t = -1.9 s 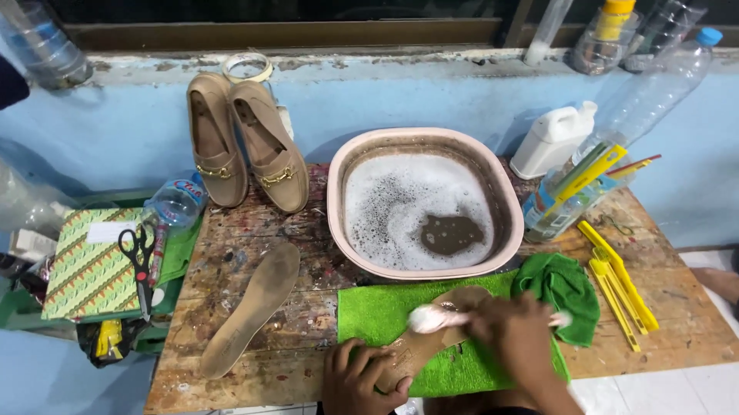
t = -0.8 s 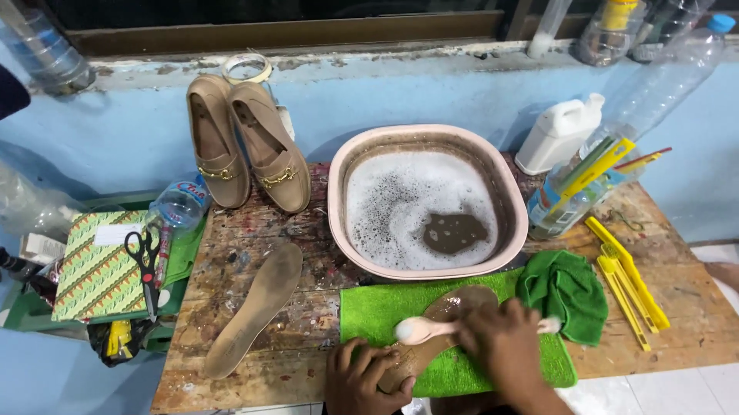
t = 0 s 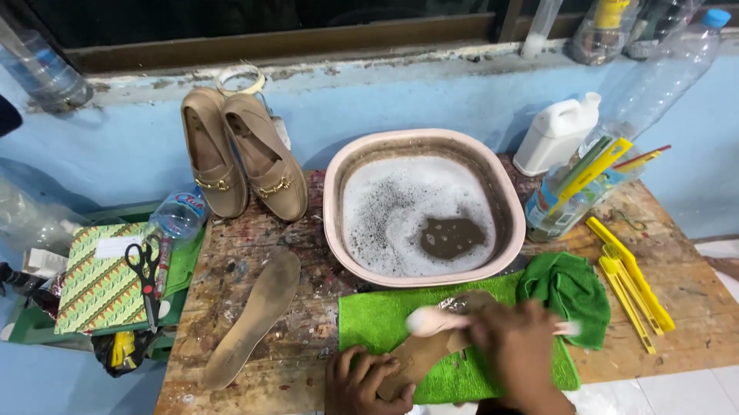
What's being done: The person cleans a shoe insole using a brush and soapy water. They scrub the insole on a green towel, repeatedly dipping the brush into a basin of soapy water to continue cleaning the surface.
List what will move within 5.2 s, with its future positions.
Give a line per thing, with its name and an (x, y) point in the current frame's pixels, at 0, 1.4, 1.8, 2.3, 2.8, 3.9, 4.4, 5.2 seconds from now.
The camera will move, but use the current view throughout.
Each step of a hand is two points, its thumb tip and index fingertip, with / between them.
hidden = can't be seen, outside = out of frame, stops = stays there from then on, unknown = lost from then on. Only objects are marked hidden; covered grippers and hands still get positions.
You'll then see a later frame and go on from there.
pink scrubbing brush: (491, 325) (531, 315) (506, 319) (518, 300) (499, 323) (506, 314) (511, 308) (484, 372)
right hand: (477, 324)/(485, 320) (494, 312)/(501, 308) (486, 308)/(493, 314) (484, 297)/(492, 297) (475, 323)/(488, 323) (471, 317)/(488, 306) (481, 314)/(481, 306) (489, 394)/(455, 347)

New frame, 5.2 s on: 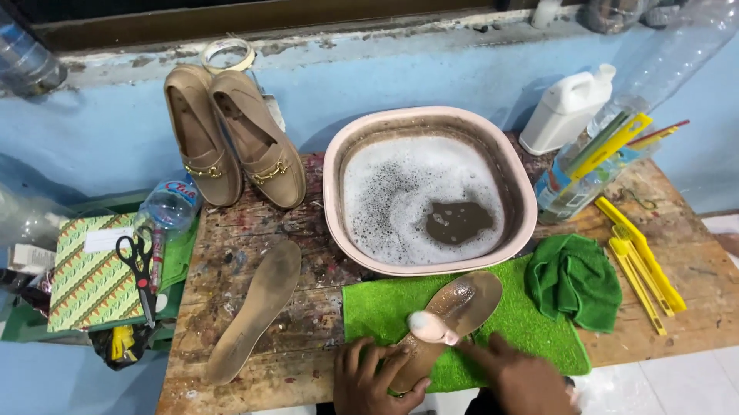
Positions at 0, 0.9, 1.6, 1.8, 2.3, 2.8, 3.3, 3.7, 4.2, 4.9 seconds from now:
pink scrubbing brush: (491, 359) (509, 337) (516, 288) (502, 302) (508, 303) (509, 322) (506, 297) (494, 309) (520, 293) (544, 290)
right hand: (495, 381)/(461, 334) (499, 359)/(475, 331) (494, 307)/(483, 289) (475, 315)/(475, 303) (486, 304)/(489, 306) (483, 310)/(490, 321) (471, 304)/(476, 283) (467, 314)/(483, 300) (482, 294)/(501, 296) (503, 292)/(534, 293)

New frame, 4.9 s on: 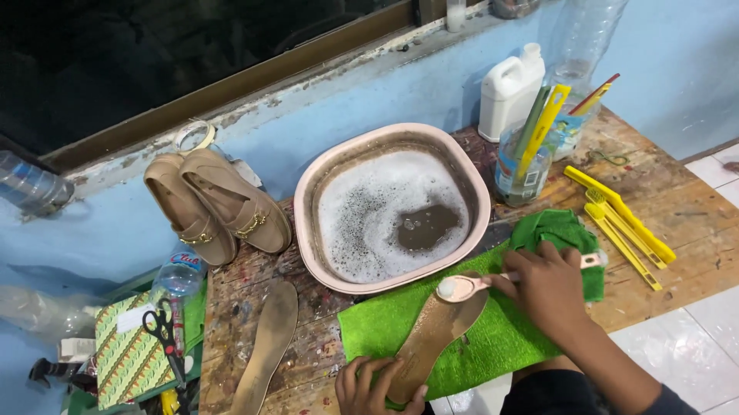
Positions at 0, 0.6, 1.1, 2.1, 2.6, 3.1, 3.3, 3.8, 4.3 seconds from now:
pink scrubbing brush: (521, 274) (520, 300) (519, 301) (541, 285) (526, 279) (520, 292) (514, 301) (527, 289) (534, 288)
brown shoe insole: (430, 334) (427, 338) (427, 335) (431, 336) (443, 322) stops
left hand: (421, 382)/(402, 359) (420, 377)/(411, 339) (419, 380)/(412, 342) (420, 381)/(412, 344) (439, 348)/(430, 327) stops
right hand: (484, 286)/(513, 279) (476, 311)/(485, 306) (486, 313)/(498, 305) (499, 294)/(517, 294) (488, 295)/(501, 286) (485, 303)/(505, 296) (486, 302)/(498, 298) (495, 299)/(506, 291) (501, 293)/(516, 290)

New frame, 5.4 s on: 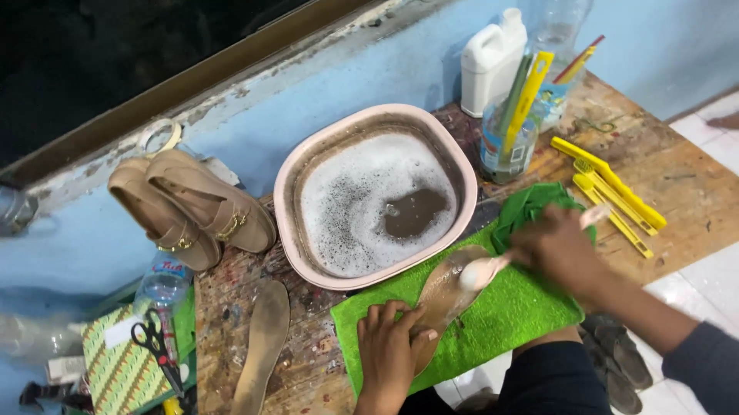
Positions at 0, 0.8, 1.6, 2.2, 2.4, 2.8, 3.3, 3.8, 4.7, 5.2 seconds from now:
pink scrubbing brush: (535, 244) (547, 240) (482, 165) (458, 168) (470, 172) (454, 177) (441, 125) (583, 67) (537, 78) (587, 100)
brown shoe insole: (438, 308) (439, 311) (433, 312) (430, 312) (429, 314) (429, 313) (430, 313) (429, 316) (427, 313) (427, 322)
left hand: (430, 336)/(423, 310) (429, 337)/(423, 309) (429, 338)/(420, 310) (423, 334)/(417, 308) (424, 332)/(416, 308) (421, 332)/(416, 309) (422, 331)/(416, 309) (425, 334)/(417, 310) (420, 332)/(408, 300) (387, 331)/(381, 313)
right hand: (495, 269)/(515, 265) (510, 266)/(527, 257) (465, 188)/(473, 178) (434, 189)/(454, 183) (443, 182)/(458, 177) (422, 190)/(441, 186) (420, 137)/(430, 132) (534, 79)/(567, 82) (519, 107)/(524, 104) (572, 111)/(594, 103)

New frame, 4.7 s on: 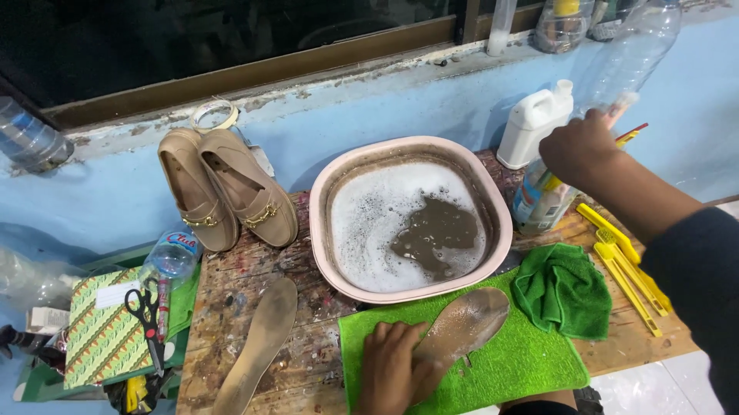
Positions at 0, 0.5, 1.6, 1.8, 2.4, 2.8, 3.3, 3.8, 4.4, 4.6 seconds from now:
pink scrubbing brush: (587, 142) (636, 171) (546, 297) (539, 303) (559, 271) (555, 287) (555, 269) (550, 277) (544, 276) (553, 257)
brown shoe insole: (445, 341) (446, 350) (449, 324) stops
left hand: (436, 359)/(427, 325) (404, 351)/(401, 333) (462, 352)/(454, 306) stops
right hand: (564, 164)/(568, 162) (621, 177)/(641, 175) (520, 309)/(530, 297) (522, 309)/(532, 302) (531, 296)/(545, 287) (528, 309)/(541, 300) (531, 286)/(549, 286) (529, 297)/(540, 294) (529, 292)/(537, 286) (528, 280)/(542, 272)

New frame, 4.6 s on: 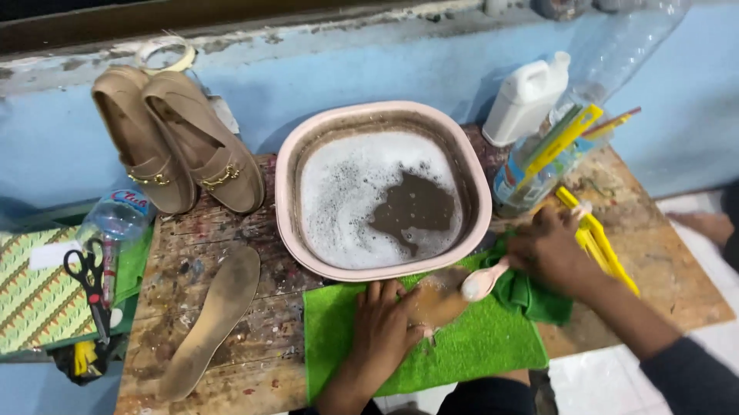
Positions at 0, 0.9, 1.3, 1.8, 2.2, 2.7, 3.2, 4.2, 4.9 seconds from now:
pink scrubbing brush: (527, 249) (526, 251) (499, 271) (494, 280) (514, 256) (517, 264) (520, 256) (526, 251) (507, 272)
right hand: (498, 270)/(513, 263) (505, 265)/(506, 260) (480, 279)/(488, 269) (476, 290)/(477, 277) (481, 270)/(492, 257) (484, 277)/(494, 266) (487, 269)/(501, 262) (501, 266)/(514, 256) (483, 283)/(498, 275)

